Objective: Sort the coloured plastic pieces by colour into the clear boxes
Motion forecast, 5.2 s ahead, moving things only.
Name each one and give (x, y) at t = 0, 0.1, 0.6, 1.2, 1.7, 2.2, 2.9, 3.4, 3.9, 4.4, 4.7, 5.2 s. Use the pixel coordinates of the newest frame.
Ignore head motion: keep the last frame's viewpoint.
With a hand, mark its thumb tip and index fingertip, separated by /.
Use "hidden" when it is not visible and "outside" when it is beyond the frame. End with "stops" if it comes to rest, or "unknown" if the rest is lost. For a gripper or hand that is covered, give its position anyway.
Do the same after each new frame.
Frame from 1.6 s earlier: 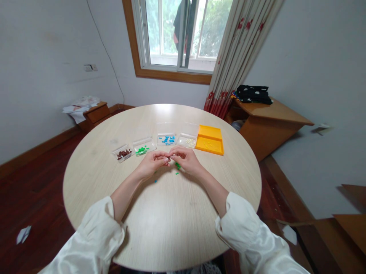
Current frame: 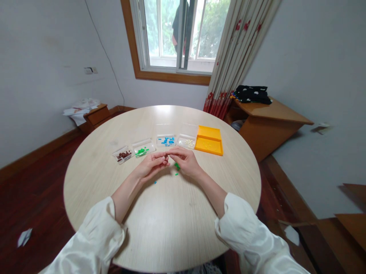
small brown and white plastic piece: (166, 158) (166, 157) (153, 147) (124, 146) (122, 147) (121, 147) (118, 145) (116, 144) (115, 146) hidden hidden hidden
left hand: (167, 160)/(170, 154) (166, 159)/(169, 154) (152, 149)/(150, 145) (125, 148)/(119, 147) (124, 149)/(116, 149) (124, 147)/(117, 148) (122, 146)/(115, 144) (118, 143)/(114, 143) (118, 146)/(122, 147) (132, 143)/(135, 145) (159, 160)/(160, 159) (161, 164)/(163, 165)
right hand: (170, 155)/(164, 155) (169, 155)/(164, 153) (169, 155)/(164, 151) (169, 156)/(163, 152) (168, 157)/(163, 153) (167, 158)/(162, 154) (167, 157)/(163, 154) (168, 157)/(163, 154) (175, 155)/(168, 154) (168, 164)/(163, 162) stops

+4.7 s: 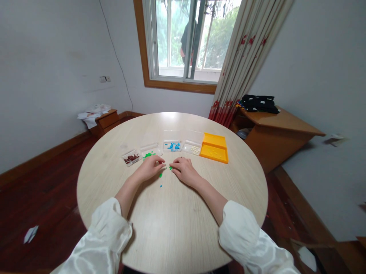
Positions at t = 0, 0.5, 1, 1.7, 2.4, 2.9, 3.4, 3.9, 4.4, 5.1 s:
small green plastic piece: (171, 168) (170, 169) (171, 170) (171, 170) (171, 170) (173, 170) (172, 165) (166, 161) hidden hidden
left hand: (164, 165)/(165, 164) (166, 168)/(168, 170) (164, 166)/(166, 170) (162, 167)/(164, 170) (145, 151)/(147, 151) (167, 164)/(166, 165) (174, 166)/(173, 169) (165, 159)/(166, 163) (146, 151)/(146, 150) (171, 165)/(174, 164)
right hand: (172, 170)/(168, 167) (171, 170)/(168, 168) (172, 170)/(170, 170) (171, 171)/(168, 172) (172, 170)/(169, 172) (172, 169)/(172, 171) (172, 164)/(171, 166) stops

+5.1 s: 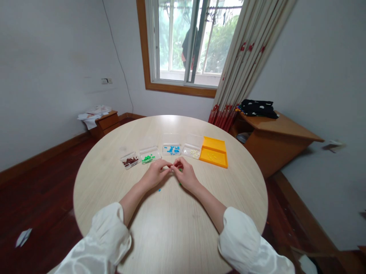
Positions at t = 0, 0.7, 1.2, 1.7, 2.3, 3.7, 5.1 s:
green plastic brick: (159, 180) (159, 181) (163, 176) (170, 168) (150, 156) hidden hidden
left hand: (171, 169)/(174, 168) (150, 154)/(151, 158) (152, 157)/(153, 155) (171, 167)/(172, 170) (150, 155)/(149, 157) (152, 160)/(152, 157) (149, 155)/(150, 155)
right hand: (172, 166)/(174, 166) (161, 182)/(156, 181) (164, 176)/(162, 176) (171, 169)/(169, 170) (182, 168)/(179, 170) (178, 165)/(177, 168) (182, 169)/(180, 171)

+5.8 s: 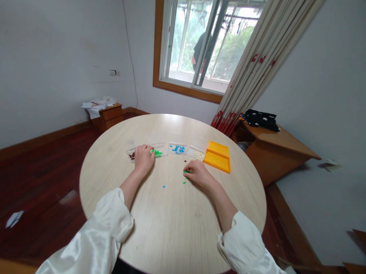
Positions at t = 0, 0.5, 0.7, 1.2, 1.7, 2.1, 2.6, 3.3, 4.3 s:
left hand: (154, 151)/(154, 151) (155, 151)/(156, 151) (156, 151)/(157, 151) (173, 164)/(173, 164) (180, 172)/(183, 171) (180, 173)/(181, 174) (177, 166)/(178, 167) stops
right hand: (185, 174)/(184, 173) (186, 173)/(184, 174) (185, 172)/(184, 174) (184, 170)/(183, 173) (187, 165)/(185, 165) (188, 164)/(185, 164) (185, 165)/(183, 165) (183, 165)/(181, 165) (182, 164)/(181, 164)

